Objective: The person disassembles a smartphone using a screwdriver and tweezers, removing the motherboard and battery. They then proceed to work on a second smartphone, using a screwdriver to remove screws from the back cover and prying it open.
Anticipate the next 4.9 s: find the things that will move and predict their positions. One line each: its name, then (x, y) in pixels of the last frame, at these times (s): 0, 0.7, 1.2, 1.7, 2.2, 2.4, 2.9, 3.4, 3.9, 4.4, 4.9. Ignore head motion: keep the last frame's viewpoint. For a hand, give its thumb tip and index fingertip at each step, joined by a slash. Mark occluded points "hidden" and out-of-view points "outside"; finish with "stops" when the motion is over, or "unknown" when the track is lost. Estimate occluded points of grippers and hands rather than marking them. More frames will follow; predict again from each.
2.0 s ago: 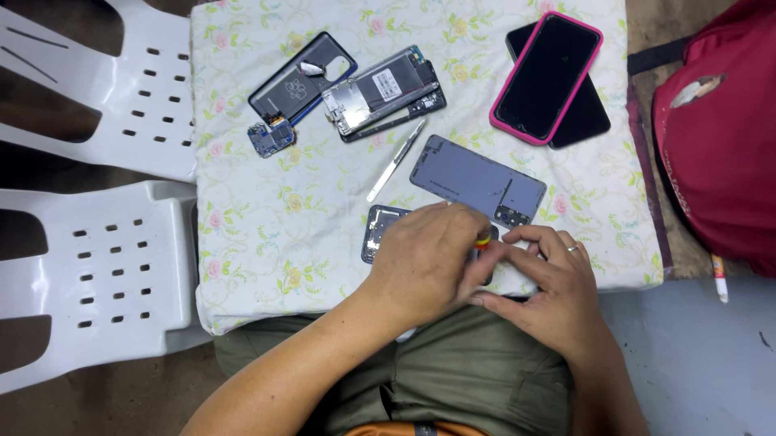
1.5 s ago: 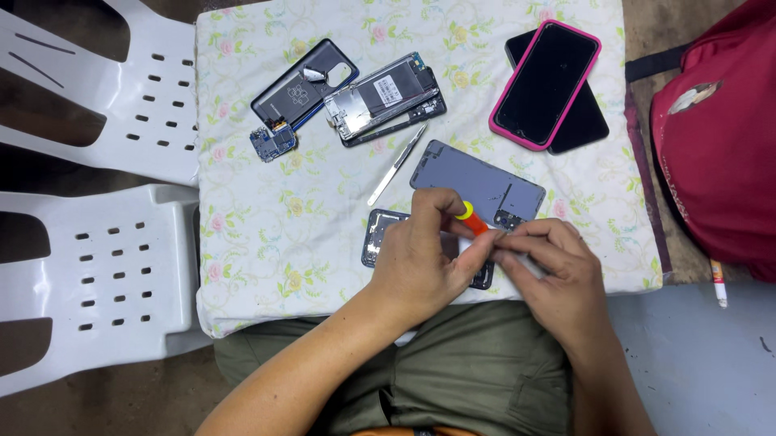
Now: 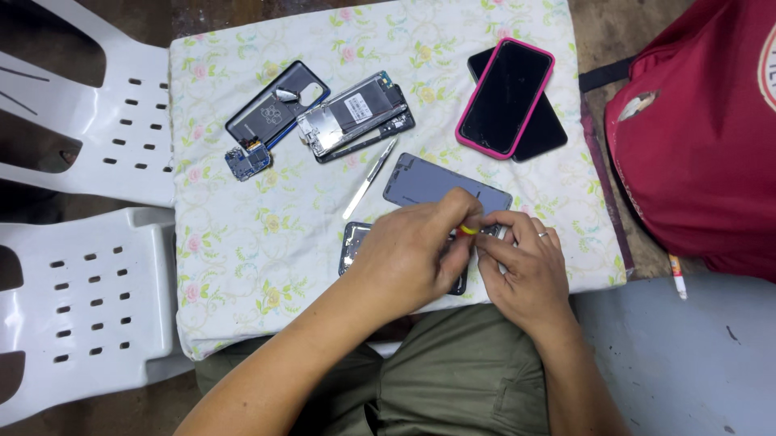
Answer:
red and yellow screwdriver: (467, 233) (445, 237) (454, 221) (440, 212) (447, 221) (448, 221) (444, 222) (474, 239) (474, 239) (469, 237) (459, 230)
left hand: (469, 244)/(466, 218) (473, 230)/(444, 221) (463, 243)/(445, 207) (459, 219)/(423, 191) (463, 235)/(433, 206) (466, 234)/(440, 206) (467, 231)/(436, 204) (478, 251)/(481, 223) (480, 252)/(479, 225) (476, 251)/(468, 227) (474, 238)/(458, 216)
right hand: (482, 255)/(475, 243) (486, 261)/(472, 244) (482, 258)/(466, 239) (480, 254)/(465, 227) (485, 222)/(474, 199) (485, 228)/(471, 208) (481, 240)/(468, 233) (487, 233)/(477, 213) (489, 232)/(477, 213) (494, 230)/(478, 216) (489, 229)/(471, 213)

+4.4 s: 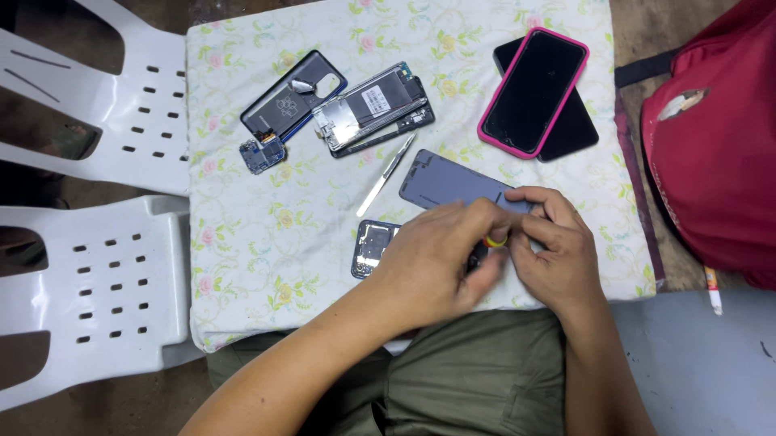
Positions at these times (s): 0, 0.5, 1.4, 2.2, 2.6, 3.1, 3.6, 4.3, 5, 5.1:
red and yellow screwdriver: (492, 242) (481, 234) (463, 239) (458, 233) (453, 230) hidden hidden hidden (483, 260) (490, 259)
left hand: (500, 257)/(492, 233) (497, 243)/(482, 220) (481, 252)/(454, 223) (472, 248)/(440, 216) (465, 244)/(432, 215) (493, 292)/(513, 280) (502, 269)/(499, 245) (498, 255)/(477, 245) (499, 276)/(486, 245) (498, 266)/(492, 234)
right hand: (516, 233)/(500, 218) (511, 232)/(493, 215) (485, 232)/(485, 211) (499, 250)/(476, 236) (499, 258)/(475, 246) (489, 266)/(479, 243) (501, 251)/(491, 239) (512, 273)/(503, 255) (507, 275)/(496, 253) (505, 273)/(498, 255)

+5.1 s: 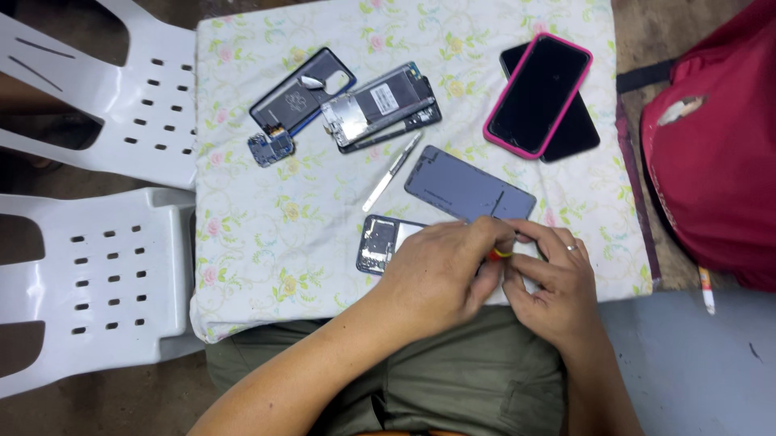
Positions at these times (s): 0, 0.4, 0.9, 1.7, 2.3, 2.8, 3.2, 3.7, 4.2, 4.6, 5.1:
red and yellow screwdriver: (496, 254) (478, 228) (471, 220) (474, 253) (484, 264) (493, 274) (487, 273) (487, 271) (481, 258) (476, 248) (429, 223)
left hand: (503, 262)/(499, 230) (495, 244)/(462, 211) (489, 231)/(456, 203) (490, 264)/(469, 241) (486, 298)/(504, 272) (498, 284)/(497, 258) (497, 283)/(495, 262) (494, 282)/(491, 259) (504, 266)/(487, 253) (499, 256)/(474, 223) (454, 229)/(407, 203)
right hand: (507, 271)/(501, 253) (499, 264)/(500, 245) (507, 233)/(506, 213) (499, 261)/(493, 236) (504, 263)/(498, 238) (514, 263)/(508, 244) (508, 261)/(502, 233) (509, 262)/(503, 238) (509, 256)/(511, 241) (504, 273)/(505, 253) (489, 284)/(484, 268)

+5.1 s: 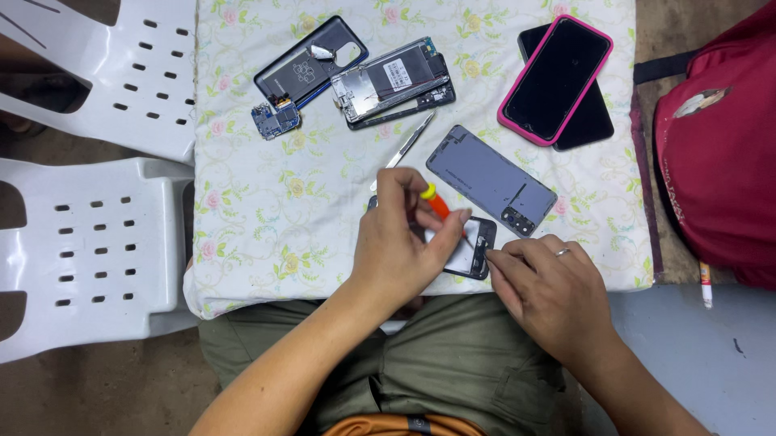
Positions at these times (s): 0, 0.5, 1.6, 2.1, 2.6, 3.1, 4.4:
red and yellow screwdriver: (440, 208) (459, 254) hidden (484, 271) hidden hidden hidden
left hand: (465, 215)/(419, 187) (475, 267)/(452, 239) (481, 317)/(509, 306) (479, 290)/(493, 261) (489, 289)/(492, 275) (494, 281)/(489, 260) (482, 287)/(490, 264)
right hand: (494, 273)/(490, 257) (496, 268)/(496, 255) (540, 252)/(529, 249) (540, 247)/(525, 252) (529, 245)/(520, 250) (510, 254)/(511, 249) (490, 283)/(493, 252)

